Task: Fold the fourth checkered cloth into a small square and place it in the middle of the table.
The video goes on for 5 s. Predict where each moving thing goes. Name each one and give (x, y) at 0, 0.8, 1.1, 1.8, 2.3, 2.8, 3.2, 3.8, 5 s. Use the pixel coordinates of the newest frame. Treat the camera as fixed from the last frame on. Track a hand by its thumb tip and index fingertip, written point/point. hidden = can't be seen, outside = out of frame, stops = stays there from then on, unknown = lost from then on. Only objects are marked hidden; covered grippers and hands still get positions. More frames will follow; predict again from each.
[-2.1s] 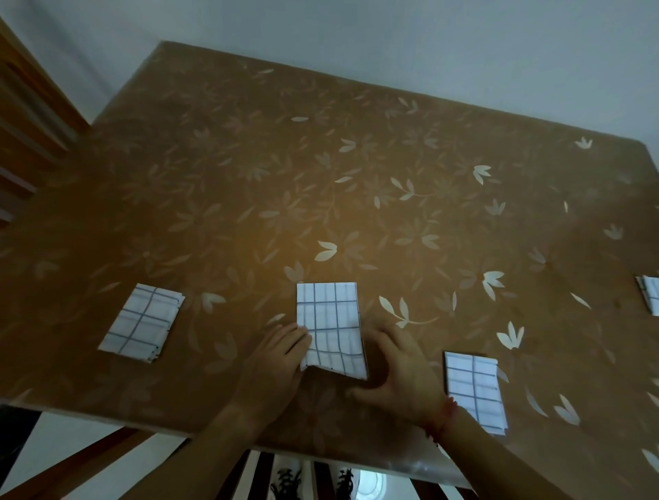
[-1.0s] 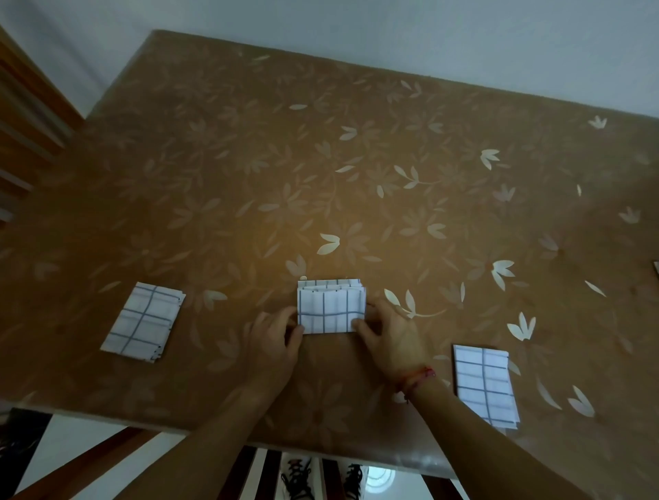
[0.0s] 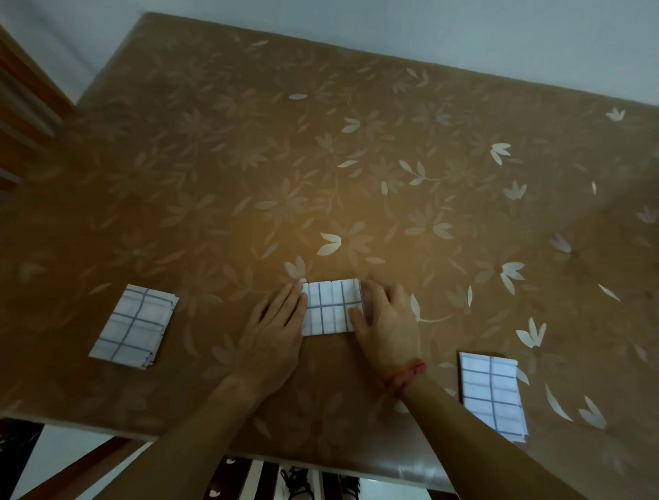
white checkered cloth: (332, 306) (328, 308) (325, 307) (327, 308) (330, 311) (332, 311) (352, 301) (277, 393) hidden
left hand: (301, 323)/(300, 295) (297, 324)/(296, 294) (296, 323)/(296, 293) (310, 305)/(305, 265) (304, 305)/(300, 272) (315, 300)/(313, 291) (315, 304)/(315, 289) (210, 418)/(193, 418) unknown
right hand: (355, 306)/(363, 284) (312, 318)/(319, 284) (340, 319)/(348, 284) (334, 318)/(335, 265) (336, 311)/(343, 282) (343, 291)/(344, 294) (384, 296)/(400, 305) (330, 361)/(321, 362) unknown

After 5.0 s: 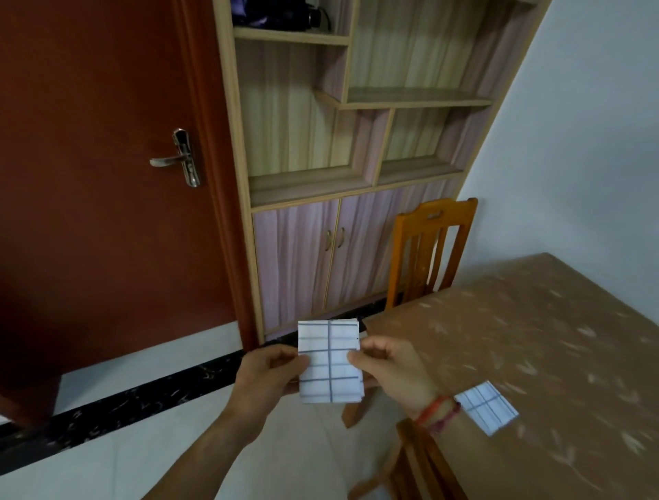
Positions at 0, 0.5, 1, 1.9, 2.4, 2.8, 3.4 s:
white checkered cloth: (331, 361) (310, 292) (366, 244) (499, 255) (521, 278) (536, 288) (534, 295)
left hand: (306, 359)/(309, 361) (293, 292)/(295, 292) (361, 236)/(365, 234) (486, 249)/(489, 250) (507, 269)/(510, 268) (522, 279)/(524, 276) (520, 286)/(521, 284)
right hand: (349, 353)/(345, 352) (325, 290)/(324, 287) (379, 237)/(376, 237) (519, 272)/(515, 273) (540, 299)/(543, 299) (551, 308)/(555, 306) (550, 312)/(548, 312)

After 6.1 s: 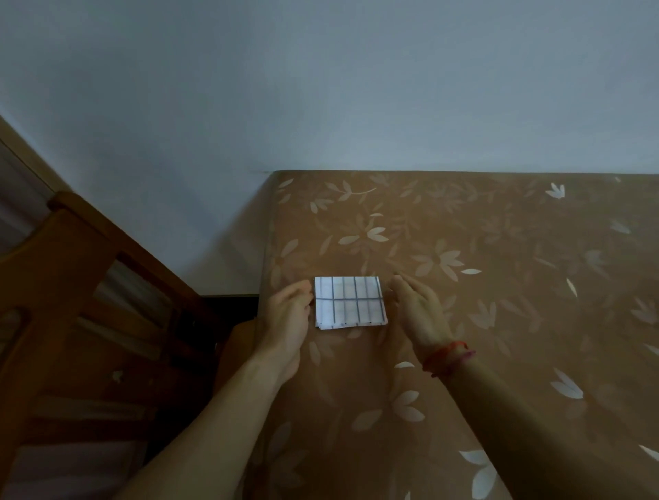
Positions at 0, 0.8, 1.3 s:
right hand: (389, 297)/(382, 313) (392, 270)/(376, 288) (393, 275)/(393, 274)

